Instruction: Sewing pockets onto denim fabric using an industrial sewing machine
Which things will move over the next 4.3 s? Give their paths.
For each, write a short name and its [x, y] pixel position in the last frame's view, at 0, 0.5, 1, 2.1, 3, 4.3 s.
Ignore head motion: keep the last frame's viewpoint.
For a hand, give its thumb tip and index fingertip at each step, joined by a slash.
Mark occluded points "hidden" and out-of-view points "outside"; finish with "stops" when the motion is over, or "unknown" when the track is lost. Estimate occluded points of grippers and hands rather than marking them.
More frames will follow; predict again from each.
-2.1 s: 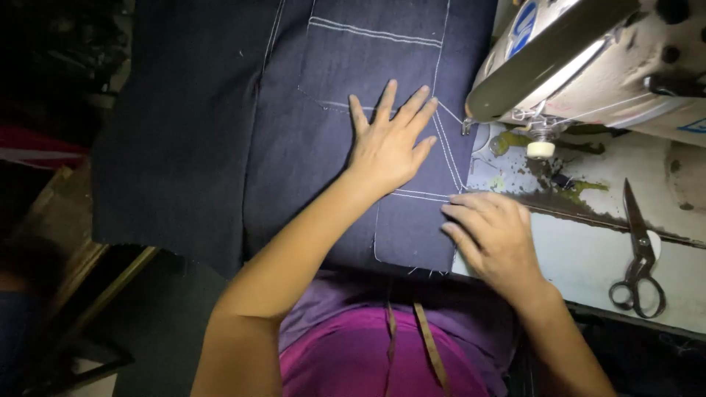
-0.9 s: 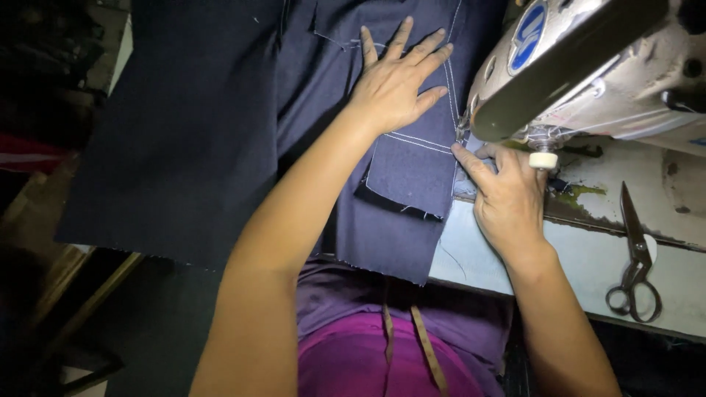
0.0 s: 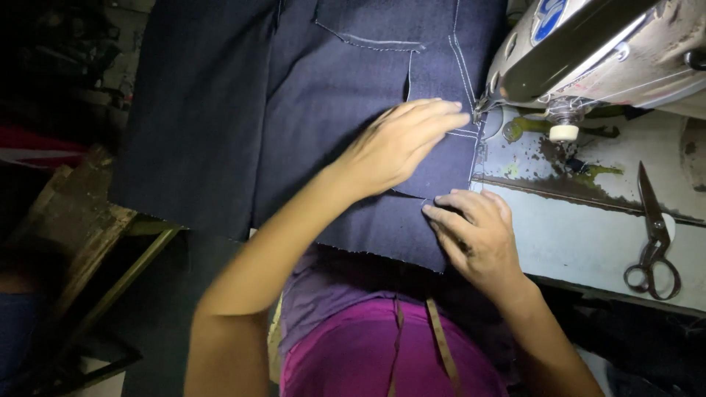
dark denim panel with white-stitched pockets: [309, 99] [308, 97] [312, 97] [310, 104] [310, 94] [303, 63]
left hand: [437, 132]/[462, 120] [440, 96]/[444, 43] [432, 118]/[433, 80] [413, 190]/[413, 184] [397, 180]/[404, 179] [409, 115]/[422, 110]
right hand: [432, 223]/[428, 212] [422, 221]/[422, 198] [430, 222]/[426, 201] [457, 199]/[458, 186] [473, 204]/[457, 194] [511, 145]/[492, 134]

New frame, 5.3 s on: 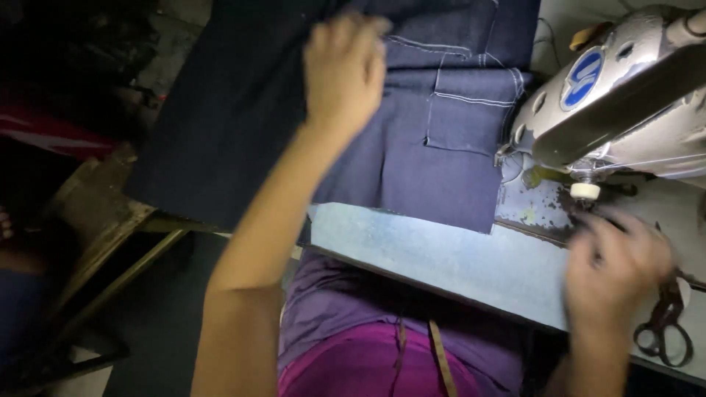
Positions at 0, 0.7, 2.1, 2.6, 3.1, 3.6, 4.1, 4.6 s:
dark denim panel with white-stitched pockets: [320, 94] [311, 185] [336, 236] [338, 234] [338, 234] [337, 232] [332, 219] [334, 221]
left hand: [378, 50]/[385, 27] [268, 180]/[243, 199] [463, 173]/[482, 168] [480, 194]/[487, 193] [477, 189]/[488, 184] [458, 221]/[460, 223] [427, 189]/[447, 179] [446, 198]/[445, 189]
right hand: [597, 233]/[582, 219] [448, 357]/[434, 344] [484, 215]/[503, 210] [490, 219]/[490, 218] [479, 214]/[504, 208] [479, 239]/[480, 230] [488, 225]/[481, 214] [479, 208]/[483, 202]

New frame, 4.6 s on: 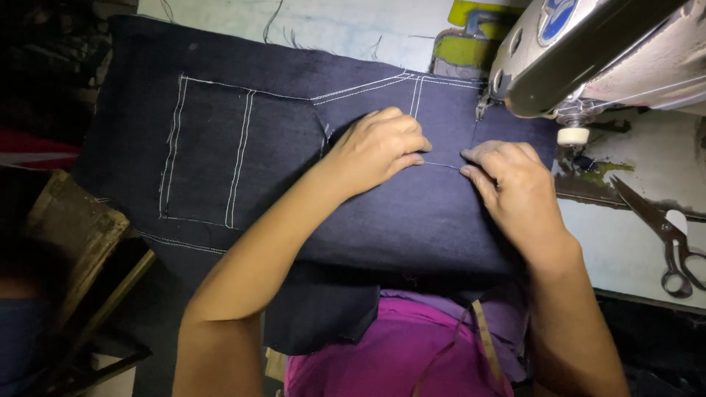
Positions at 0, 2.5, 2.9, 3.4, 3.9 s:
dark denim panel with white-stitched pockets: [309, 204] [370, 160] [390, 173] [387, 170] [384, 170]
left hand: [424, 162]/[423, 153] [448, 123]/[480, 112] [451, 134]/[477, 112] stops
right hand: [461, 168]/[464, 162] outside outside outside outside

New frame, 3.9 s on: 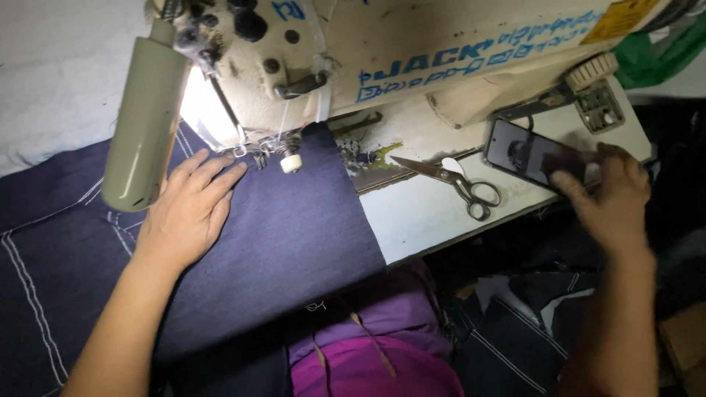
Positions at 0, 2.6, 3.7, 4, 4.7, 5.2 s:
dark denim panel with white-stitched pockets: [176, 265] [170, 241] [138, 303] [210, 305] [322, 246] [316, 249]
black smartphone: [538, 158] [513, 147] stops
left hand: [224, 194]/[241, 168] [59, 220]/[42, 203] [51, 235]/[51, 213] [106, 322]/[101, 315] [256, 230]/[212, 183] [264, 235]/[250, 194]
right hand: [558, 178]/[593, 150] [462, 261]/[462, 257] [310, 322]/[311, 349] [398, 249]/[387, 256] [395, 246]/[380, 192] [275, 251]/[288, 227]

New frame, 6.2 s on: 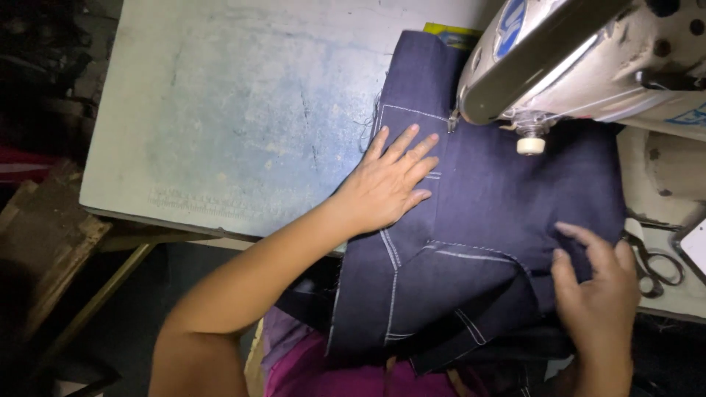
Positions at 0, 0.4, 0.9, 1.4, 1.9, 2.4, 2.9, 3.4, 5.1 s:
dark denim panel with white-stitched pockets: [474, 221] [482, 199] [477, 205] [480, 210] [476, 211] [479, 211] [489, 190] [480, 182] [483, 186]
left hand: [430, 192]/[436, 159] [436, 166]/[443, 133] [432, 189]/[441, 149] [420, 225]/[420, 185] [412, 210]/[436, 186] [411, 231]/[430, 220] [417, 187]/[434, 177] [418, 139]/[429, 141] [444, 197]/[437, 183]
right hand: [560, 254]/[564, 225] [574, 229]/[574, 197] [460, 243]/[457, 231] [434, 232]/[451, 217] [436, 240]/[435, 224] [545, 261]/[588, 233] [576, 220]/[607, 181] [564, 184]/[579, 150] unknown

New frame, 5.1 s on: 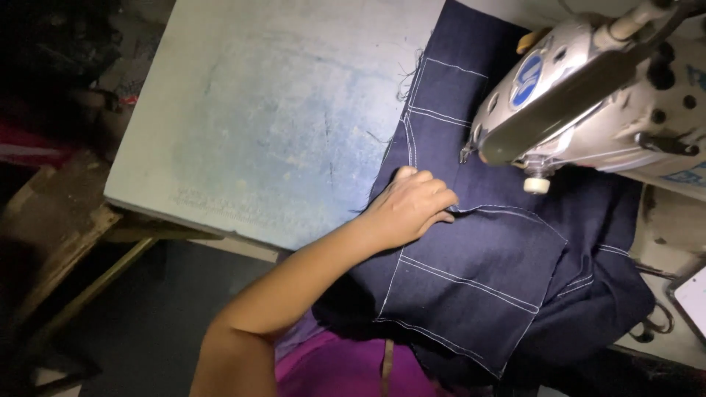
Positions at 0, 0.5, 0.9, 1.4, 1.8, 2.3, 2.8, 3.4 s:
dark denim panel with white-stitched pockets: [491, 215] [496, 219] [489, 237] [479, 245] [479, 222] [477, 225] [456, 237] [460, 235]
left hand: [453, 221]/[447, 208] [449, 224]/[444, 212] [421, 256]/[421, 248] [444, 267]/[412, 261] [439, 206]/[423, 192] [424, 194]/[426, 197] [409, 230]/[399, 240] [395, 208]/[389, 206]

